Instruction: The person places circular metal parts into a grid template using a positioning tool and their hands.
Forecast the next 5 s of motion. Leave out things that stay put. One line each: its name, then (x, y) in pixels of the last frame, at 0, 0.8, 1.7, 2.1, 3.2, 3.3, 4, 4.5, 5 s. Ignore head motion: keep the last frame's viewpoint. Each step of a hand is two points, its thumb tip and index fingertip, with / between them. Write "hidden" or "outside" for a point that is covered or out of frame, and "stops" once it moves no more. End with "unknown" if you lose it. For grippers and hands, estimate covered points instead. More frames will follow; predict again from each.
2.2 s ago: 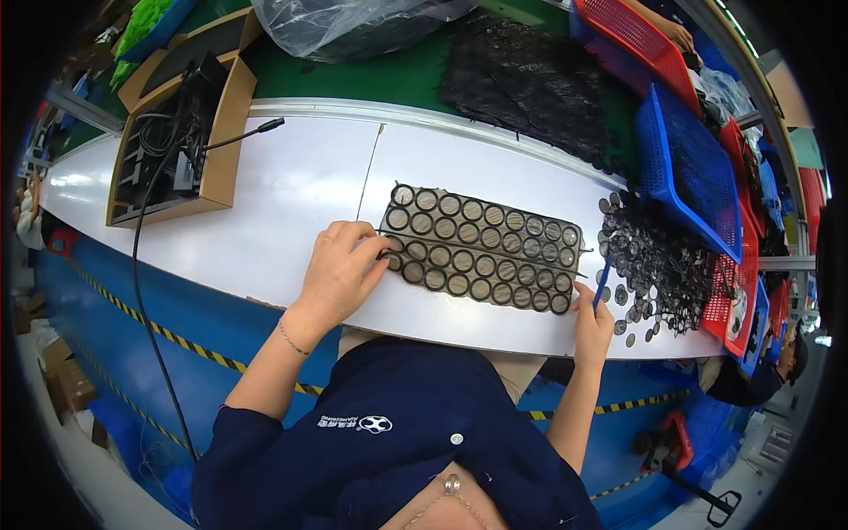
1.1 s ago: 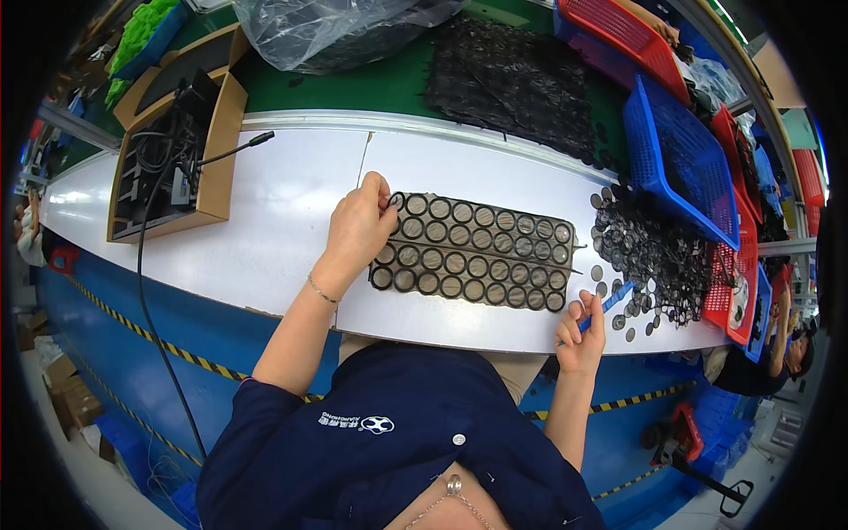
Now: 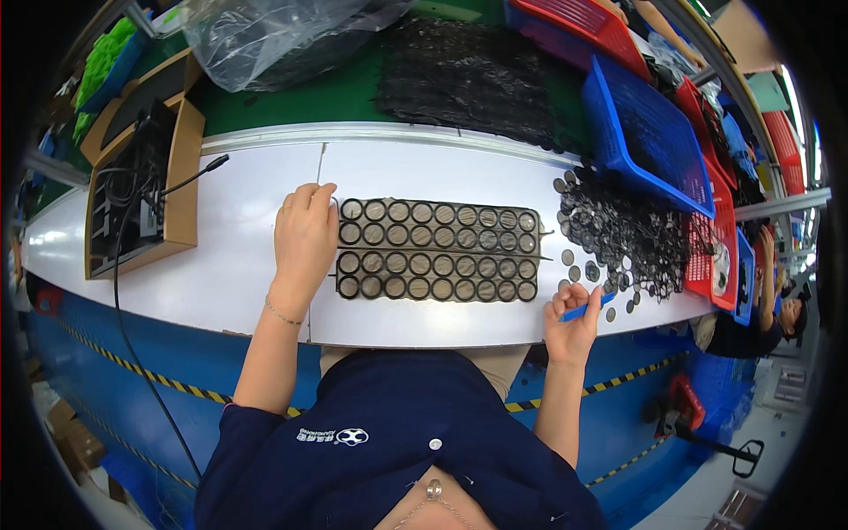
blue hand tool: (587, 307) (542, 291) (542, 288) (542, 289) (542, 291) (542, 291) (589, 314) (554, 332) (552, 330)
left hand: (328, 207)/(333, 187) (348, 229)/(342, 225) (355, 229)/(351, 206) (339, 224)/(332, 198) (342, 242)/(336, 232) (337, 241)/(332, 230) (410, 258)/(419, 236) (495, 312)/(511, 297) (495, 310)/(509, 298)
right hand: (599, 289)/(573, 282) (517, 275)/(503, 267) (518, 272)/(504, 265) (518, 273)/(504, 267) (517, 274)/(502, 268) (517, 274)/(502, 267) (568, 291)/(565, 281) (528, 306)/(530, 296) (524, 306)/(527, 297)

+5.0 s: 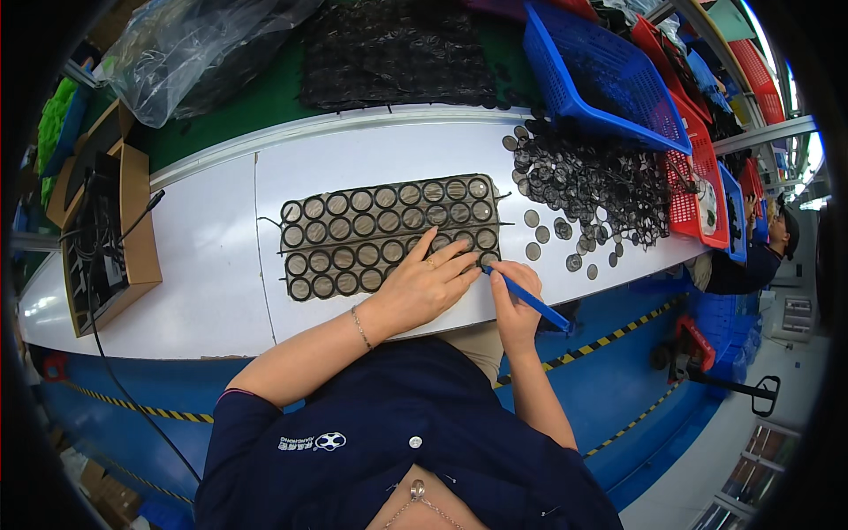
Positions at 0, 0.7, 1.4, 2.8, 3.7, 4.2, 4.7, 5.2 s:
blue hand tool: (527, 298) (530, 296) (548, 293) (517, 283) (526, 237) (567, 215) (526, 207) (501, 225)
left hand: (461, 287)/(474, 272) (460, 284)/(473, 269) (460, 287)/(472, 272) (464, 282)/(475, 257) (468, 262)/(471, 227) (468, 263)/(473, 227) (465, 253)/(463, 214) (463, 253)/(461, 215)
right hand: (492, 277)/(494, 267) (495, 274)/(495, 263) (535, 251)/(539, 235) (487, 253)/(488, 242) (486, 217)/(485, 211) (530, 183)/(529, 176) (484, 189)/(482, 185) (474, 197)/(478, 185)

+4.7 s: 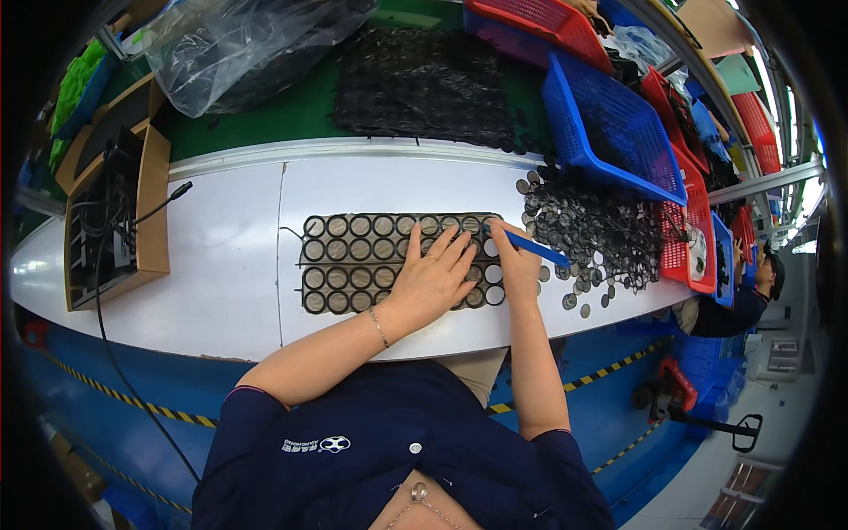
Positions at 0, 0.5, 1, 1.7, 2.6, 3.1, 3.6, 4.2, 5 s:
blue hand tool: (530, 246) (507, 262) (518, 245) (514, 245) (517, 268) (518, 276) (518, 296) (512, 309) (502, 335)
left hand: (470, 285)/(472, 248) (468, 285)/(471, 248) (460, 275)/(457, 240) (459, 274)/(458, 239) (454, 292)/(457, 259) (454, 293)/(458, 259) (451, 315)/(459, 285) (451, 315)/(459, 289) (445, 319)/(457, 302)
right hand: (493, 227)/(492, 223) (485, 233)/(489, 223) (480, 226)/(475, 223) (473, 229)/(472, 225) (476, 248)/(473, 243) (507, 238)/(512, 227) (478, 275)/(471, 271) (500, 265)/(501, 252) (469, 305)/(468, 297)

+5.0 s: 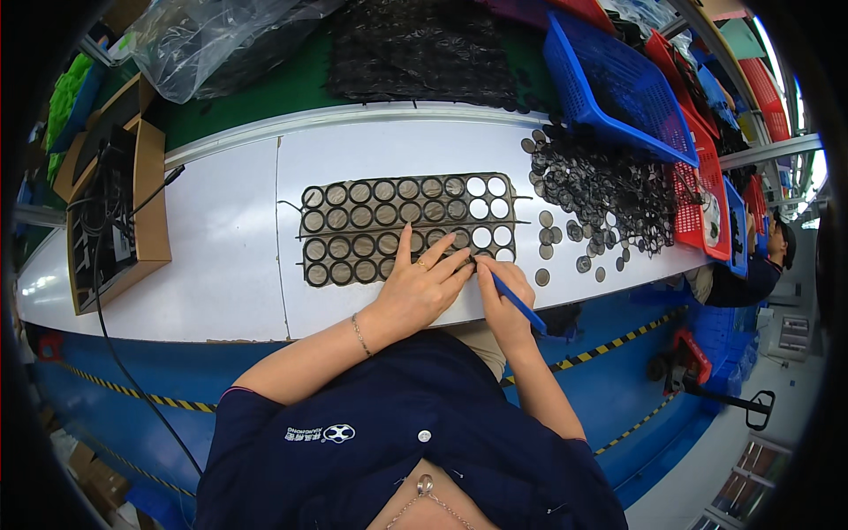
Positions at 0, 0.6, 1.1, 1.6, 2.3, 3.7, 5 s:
blue hand tool: (514, 301) (516, 289) (491, 307) (512, 268) (549, 232) (537, 223) (502, 200)
left hand: (454, 286)/(466, 268) (439, 299)/(449, 273) (438, 297)/(447, 275) unknown
right hand: (479, 270)/(477, 263) (469, 268)/(469, 260) (460, 273)/(461, 262) (467, 249)/(467, 240) (508, 204)/(506, 196) (500, 201)/(490, 195) (461, 187)/(459, 184)

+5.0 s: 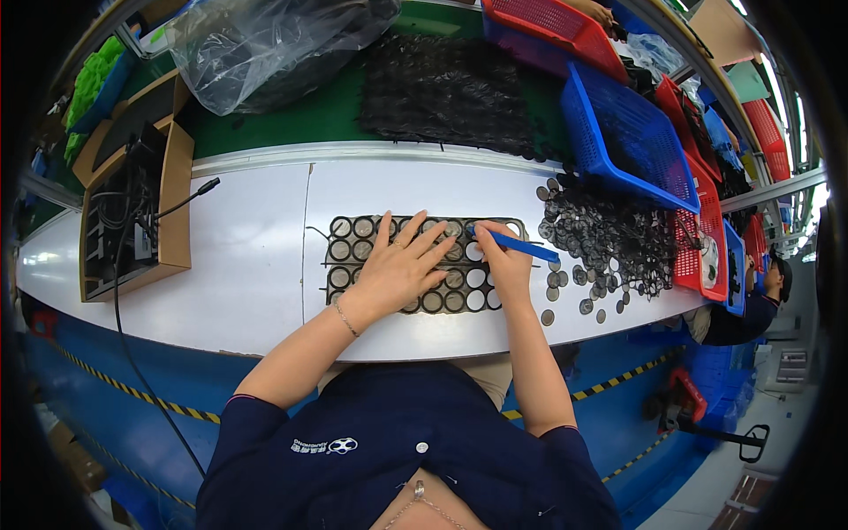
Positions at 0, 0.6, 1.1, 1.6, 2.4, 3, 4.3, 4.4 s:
blue hand tool: (515, 244) (518, 246) (530, 255) (503, 247) (505, 271) (471, 298) (502, 320) (502, 320)
thin gray disc: (452, 229) (452, 229) (452, 229) (452, 229) (410, 150) stops
right hand: (479, 229)/(477, 226) (480, 235)/(478, 231) (489, 233)/(483, 227) (461, 233)/(459, 228) (464, 252)/(460, 249) (456, 261)/(455, 247) (463, 302)/(456, 295) (463, 301)/(456, 295)

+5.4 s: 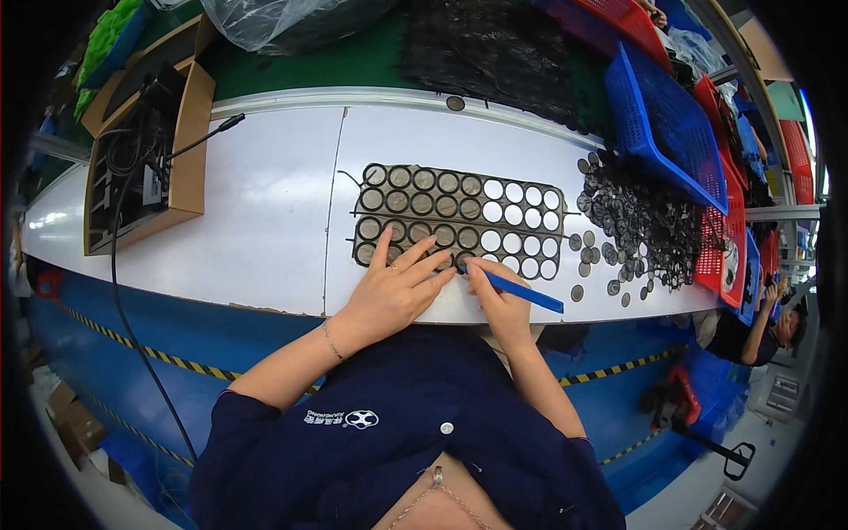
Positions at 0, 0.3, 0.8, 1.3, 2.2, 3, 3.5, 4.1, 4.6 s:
blue hand tool: (515, 289) (484, 321) (520, 266) (478, 293) (500, 242) (524, 201) (522, 200) (507, 202) (504, 197)
left hand: (433, 290)/(450, 273) (432, 290)/(449, 273) (437, 291)/(449, 260) (437, 290)/(449, 260) (441, 259)/(444, 222) unknown
right hand: (471, 271)/(468, 263) (473, 268)/(474, 254) (473, 244)/(469, 236) (464, 248)/(464, 233) (465, 212)/(470, 200) (477, 184)/(474, 183) (474, 187)/(474, 182) (461, 183)/(456, 180) (452, 185)/(450, 183)

